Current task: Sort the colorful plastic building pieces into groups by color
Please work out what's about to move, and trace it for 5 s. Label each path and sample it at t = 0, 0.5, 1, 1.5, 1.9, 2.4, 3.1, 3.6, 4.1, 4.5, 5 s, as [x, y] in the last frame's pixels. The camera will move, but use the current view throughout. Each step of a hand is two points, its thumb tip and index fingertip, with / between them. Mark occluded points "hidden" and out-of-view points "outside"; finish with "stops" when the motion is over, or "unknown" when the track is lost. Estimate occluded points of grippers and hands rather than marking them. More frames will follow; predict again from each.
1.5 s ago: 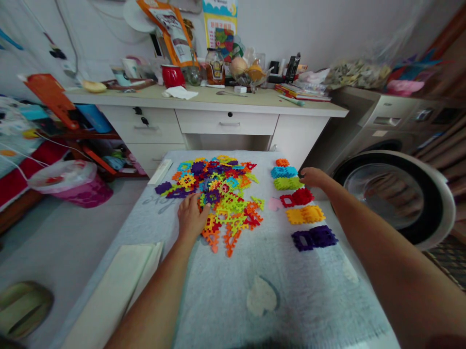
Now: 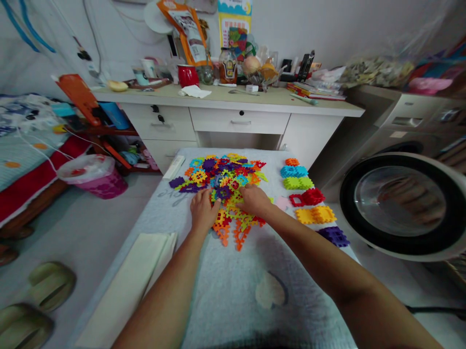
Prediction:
lime green square piece: [237, 199] [270, 182] [310, 177] [306, 180] [306, 180] [306, 181] [306, 181] [306, 181] [306, 181] [306, 181] hidden
lime green square piece: hidden hidden hidden hidden hidden hidden [244, 194] [238, 186] [247, 195] [250, 192] [295, 179]
right hand: [236, 204]/[240, 196] [275, 190]/[269, 179] [314, 182]/[305, 173] [312, 185]/[302, 176] [307, 178]/[302, 169] [254, 207]/[249, 201] [251, 197]/[245, 198] [241, 186]/[238, 183] [251, 202]/[248, 195] [255, 198]/[248, 186] [297, 184]/[290, 174]

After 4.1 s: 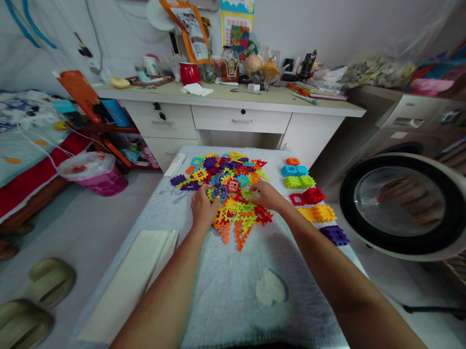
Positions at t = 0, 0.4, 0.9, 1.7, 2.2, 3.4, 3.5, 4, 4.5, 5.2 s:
lime green square piece: [248, 193] [252, 191] [296, 178] [301, 179] [305, 180] stops
orange square piece: [233, 186] [233, 186] [233, 186] [233, 186] [234, 184] [239, 191] [238, 190] [240, 196] stops
left hand: [217, 197]/[208, 186] [217, 197]/[209, 186] [217, 197]/[210, 187] [216, 196]/[210, 187] [218, 197]/[214, 188] [207, 194]/[208, 188] [205, 194]/[206, 188] [206, 194]/[207, 189] stops
right hand: [252, 200]/[249, 194] [256, 197]/[249, 185] [298, 183]/[291, 173] [276, 184]/[272, 171] [235, 188]/[233, 174] [239, 197]/[238, 190] [241, 194]/[239, 193] [246, 193]/[245, 193] [240, 200]/[240, 196] [239, 206]/[235, 194]

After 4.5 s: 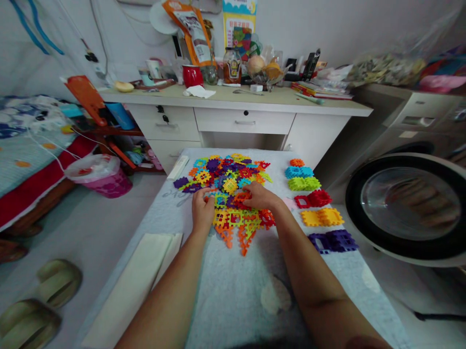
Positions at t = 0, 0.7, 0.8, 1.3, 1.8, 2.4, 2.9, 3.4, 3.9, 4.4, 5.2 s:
orange square piece: [244, 197] [242, 200] [242, 199] [255, 175] [297, 153] [296, 160] stops
right hand: [243, 203]/[244, 198] [243, 209]/[238, 196] [240, 208]/[239, 199] [255, 182]/[254, 179] [300, 158]/[295, 152] [300, 165]/[296, 161] [285, 158]/[282, 151] [256, 174]/[256, 167] [258, 179]/[251, 172] [252, 193]/[242, 190] [235, 192]/[234, 180]

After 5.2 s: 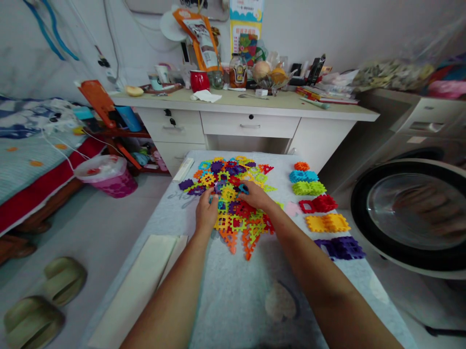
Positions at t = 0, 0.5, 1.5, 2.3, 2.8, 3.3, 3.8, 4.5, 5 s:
yellow square piece: hidden [253, 180] [254, 184] [254, 186] [255, 187] [252, 185] [274, 181] [317, 220] [317, 221]
light blue gear piece: [243, 188] [242, 205] hidden hidden hidden hidden hidden hidden hidden
left hand: [215, 196]/[215, 189] [218, 196]/[215, 189] [223, 201]/[222, 194] stops
right hand: [239, 195]/[238, 183] [255, 203]/[245, 197] [262, 190]/[255, 184] [259, 194]/[257, 185] [257, 190]/[258, 185] [252, 189]/[256, 184] [271, 187]/[268, 177] [316, 228]/[307, 214] [317, 228]/[310, 215]

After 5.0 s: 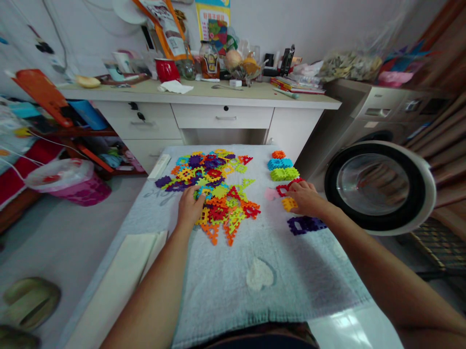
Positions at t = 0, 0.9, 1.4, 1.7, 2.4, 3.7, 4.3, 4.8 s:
lime green gear piece: [220, 192] [219, 191] [227, 191] [241, 191] [243, 194] [291, 170] stops
right hand: [291, 209]/[286, 197] [230, 200]/[221, 192] [232, 197]/[230, 197] [245, 188]/[243, 183] [246, 200]/[239, 192] [295, 173]/[288, 167] [252, 187]/[243, 181] [241, 192]/[234, 190]

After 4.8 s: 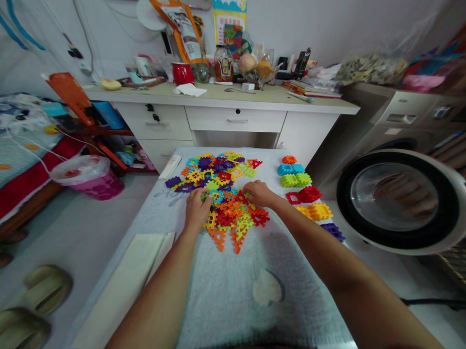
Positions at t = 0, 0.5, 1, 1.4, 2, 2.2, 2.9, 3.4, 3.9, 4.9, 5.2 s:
lime green square frame: [248, 195] [255, 189] [257, 189] [277, 180] [291, 178] stops
right hand: [250, 197]/[243, 194] [257, 183]/[256, 186] [257, 196]/[260, 189] [279, 186]/[273, 176] [295, 182]/[287, 172] [296, 183]/[287, 173] [245, 202]/[244, 191] [245, 201]/[244, 192] [240, 205]/[236, 198] [246, 197]/[243, 196] [256, 194]/[249, 192]

